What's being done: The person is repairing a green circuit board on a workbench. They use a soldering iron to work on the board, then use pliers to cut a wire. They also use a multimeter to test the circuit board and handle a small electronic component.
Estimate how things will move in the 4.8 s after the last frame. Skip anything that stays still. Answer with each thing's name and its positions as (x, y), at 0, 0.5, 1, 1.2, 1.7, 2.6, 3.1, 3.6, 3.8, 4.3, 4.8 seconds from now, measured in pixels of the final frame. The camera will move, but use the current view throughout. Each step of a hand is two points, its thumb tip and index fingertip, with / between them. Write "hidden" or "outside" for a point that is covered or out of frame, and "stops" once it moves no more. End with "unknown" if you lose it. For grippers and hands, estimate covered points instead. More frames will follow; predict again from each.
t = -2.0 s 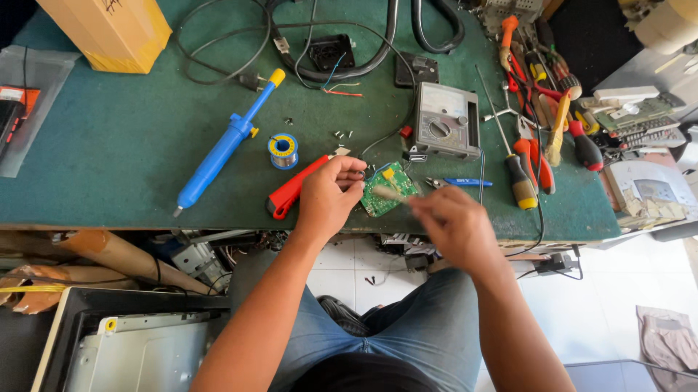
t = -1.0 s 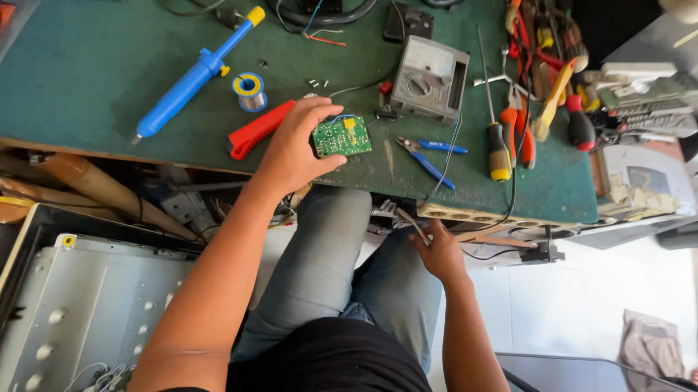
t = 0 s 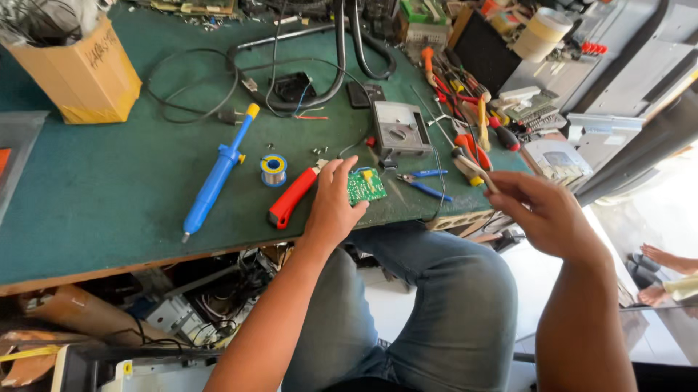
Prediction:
small green and tan circuit board: (365, 186) (367, 192) (367, 188) (369, 186) (369, 186) (353, 170) (347, 180) (356, 187) stops
white and pink toothbrush: (486, 180) (390, 213) (388, 192) (391, 194) (392, 185) (412, 173) (401, 173) (400, 185) (399, 185) (428, 167) (423, 169)
black box capacitor: (388, 166) (388, 166) (388, 166) (388, 166) (388, 166) (389, 168) (388, 164) (391, 171) (392, 174) (395, 181) (391, 181)
left hand: (362, 204)/(354, 162) (360, 215)/(353, 162) (360, 212)/(355, 161) (359, 209)/(356, 165) (360, 210)/(357, 165) (334, 179)/(332, 176) (321, 180)/(331, 191) (329, 184)/(339, 195) stops
right hand: (493, 203)/(484, 182) (400, 220)/(392, 211) (396, 202)/(391, 200) (402, 201)/(394, 197) (399, 201)/(397, 200) (397, 181)/(399, 172) (387, 184)/(394, 162) (385, 193)/(388, 177) (385, 195)/(390, 177) (407, 176)/(407, 172) (403, 178)/(405, 173)

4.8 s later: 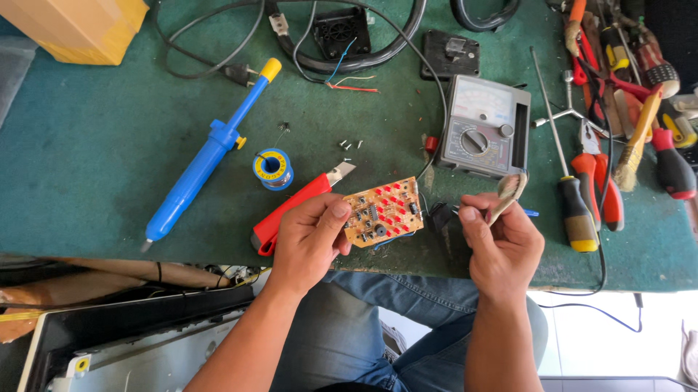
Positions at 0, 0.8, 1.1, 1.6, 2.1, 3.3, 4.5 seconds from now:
small green and tan circuit board: (383, 213) (381, 215) (381, 214) (382, 215) (346, 176) (269, 146) (332, 193)
white and pink toothbrush: (499, 207) (494, 208) (494, 207) (495, 208) (571, 202) (545, 185) (545, 185)
black box capacitor: (441, 216) (446, 223) (444, 222) (444, 221) (417, 150) (343, 131) (399, 157)
left hand: (344, 203)/(356, 217) (343, 202)/(357, 221) (343, 202)/(358, 219) (343, 203)/(360, 214) (297, 190)/(326, 195) (202, 159)/(244, 171) (301, 229)/(318, 233)
right hand: (464, 207)/(469, 200) (463, 206)/(468, 199) (462, 207)/(467, 199) (462, 207)/(466, 201) (548, 200)/(532, 178) (391, 237)/(398, 213) (415, 310)/(428, 297)

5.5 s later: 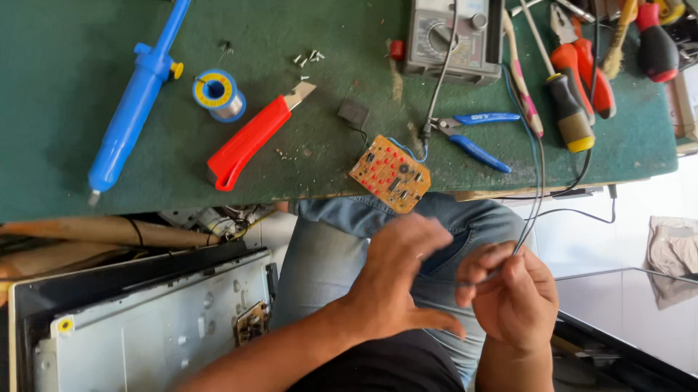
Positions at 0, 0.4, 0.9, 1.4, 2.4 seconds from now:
small green and tan circuit board: (389, 174) (389, 174) (389, 174) (396, 140) (403, 147)
red and black multimeter probes with leads: (496, 272) (350, 240) (361, 311) (386, 333) (403, 273)
left hand: (455, 309)/(438, 237) (343, 252)/(348, 245) (366, 306)/(373, 292) (366, 347)/(381, 322) (382, 303)/(399, 275)
right hand: (517, 260)/(490, 263) (580, 245)/(567, 245) (461, 240)/(542, 184) (414, 168)/(421, 89) (409, 277)/(406, 246)

